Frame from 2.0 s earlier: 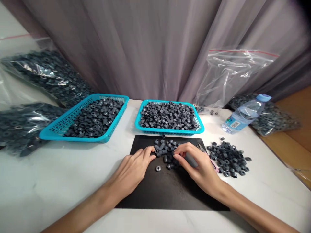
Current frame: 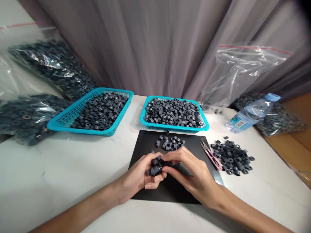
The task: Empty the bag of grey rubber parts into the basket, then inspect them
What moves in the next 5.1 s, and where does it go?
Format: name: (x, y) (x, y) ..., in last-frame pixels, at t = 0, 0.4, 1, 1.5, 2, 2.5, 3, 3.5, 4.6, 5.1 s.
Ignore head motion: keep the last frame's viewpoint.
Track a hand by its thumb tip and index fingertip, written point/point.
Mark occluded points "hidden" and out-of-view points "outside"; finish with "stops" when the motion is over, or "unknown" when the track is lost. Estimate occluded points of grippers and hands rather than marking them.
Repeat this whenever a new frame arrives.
handful of grey rubber parts: (156, 166) (152, 168) (135, 147) (136, 147) (144, 162) (145, 159) (146, 158) (148, 158) (146, 157) (145, 158)
left hand: (162, 152)/(164, 165) (162, 155)/(166, 164) (141, 139)/(145, 142) (140, 139)/(142, 144) (150, 152)/(151, 158) (152, 151)/(154, 154) (153, 145)/(154, 153) (154, 146)/(157, 152) (154, 140)/(156, 152) (154, 144)/(154, 153)
right hand: (167, 171)/(164, 163) (159, 174)/(153, 165) (155, 164)/(153, 154) (153, 154)/(151, 156) (148, 163)/(148, 161) (168, 138)/(166, 138) (163, 144)/(164, 135) (163, 144)/(160, 142) (159, 168)/(160, 156) (163, 149)/(162, 149)

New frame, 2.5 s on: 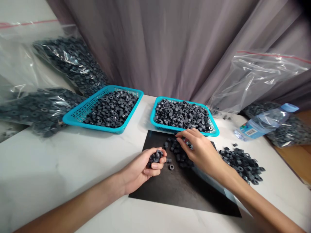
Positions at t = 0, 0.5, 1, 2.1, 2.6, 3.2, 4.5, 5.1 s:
handful of grey rubber parts: (155, 159) (156, 158) (158, 157) (157, 156) (155, 157) (159, 161) (159, 163) (158, 168)
left hand: (161, 151)/(164, 154) (163, 145)/(165, 154) (164, 146)/(167, 152) (165, 141)/(166, 153) (164, 144)/(165, 153) (164, 146)/(168, 153) (164, 148)/(166, 156) (168, 155)/(169, 160)
right hand: (179, 139)/(176, 139) (171, 144)/(173, 136) (175, 145)/(171, 143) (167, 168)/(169, 157) (172, 150)/(170, 149) (165, 158)/(167, 160) (167, 157)/(166, 164) (160, 156)/(158, 157)

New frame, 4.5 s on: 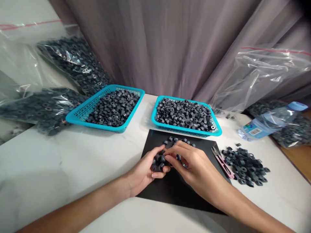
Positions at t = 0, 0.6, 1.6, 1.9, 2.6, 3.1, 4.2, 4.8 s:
left hand: (165, 147)/(167, 155) (168, 154)/(170, 159) (168, 148)/(167, 155) (166, 147)/(168, 157) (166, 148)/(169, 157) (166, 146)/(169, 157) (168, 147)/(172, 160) (165, 147)/(169, 156)
right hand: (168, 156)/(167, 163) (160, 155)/(159, 156) (172, 156)/(169, 153) (177, 143)/(171, 143) (171, 151)/(165, 150) (187, 173)/(180, 167) (178, 140)/(172, 140) (169, 154)/(169, 150)

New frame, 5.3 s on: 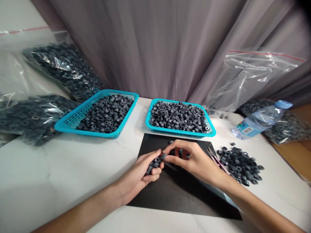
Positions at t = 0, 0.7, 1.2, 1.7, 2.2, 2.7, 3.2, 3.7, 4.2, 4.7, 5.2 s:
handful of grey rubber parts: (154, 164) (156, 169) stops
grey rubber ring part: hidden hidden hidden hidden hidden (167, 155) (168, 155) (168, 156) (168, 157) (169, 156) (173, 150)
left hand: (161, 152)/(163, 159) (167, 155)/(168, 164) (167, 152)/(169, 162) (166, 151)/(172, 161) (165, 153)/(169, 162) (166, 155)/(169, 161) (166, 157)/(170, 161) (165, 154)/(167, 159) (165, 155)/(170, 161) (166, 155)/(170, 161) (166, 154)/(165, 160)
right hand: (164, 159)/(163, 156) (167, 154)/(169, 159) (174, 147)/(178, 149) (171, 151)/(173, 153) (170, 156)/(170, 158) (166, 157)/(170, 157) (166, 158)/(172, 156) (169, 155)/(169, 154) (169, 154)/(169, 155) (169, 153)/(170, 155) (174, 151)/(174, 150)

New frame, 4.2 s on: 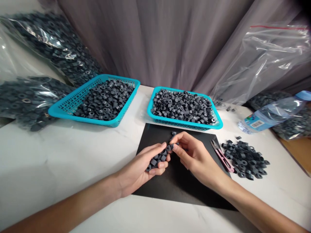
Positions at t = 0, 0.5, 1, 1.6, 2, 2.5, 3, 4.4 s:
grey rubber ring part: (170, 148) (171, 147) (176, 141) hidden hidden hidden hidden hidden
right hand: (171, 145)/(171, 146) (172, 144)/(172, 146) (176, 142)/(176, 141) (168, 159)/(159, 159) (170, 150)/(163, 147) (170, 150)/(168, 149) (173, 148)/(169, 144) (171, 151)/(169, 146)

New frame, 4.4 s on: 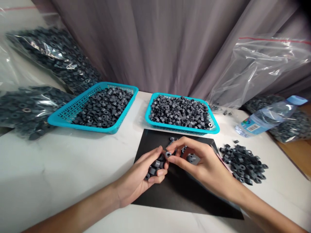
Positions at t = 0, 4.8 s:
left hand: (164, 149)/(167, 156) outside
right hand: (169, 158)/(167, 153) (183, 149)/(184, 146)

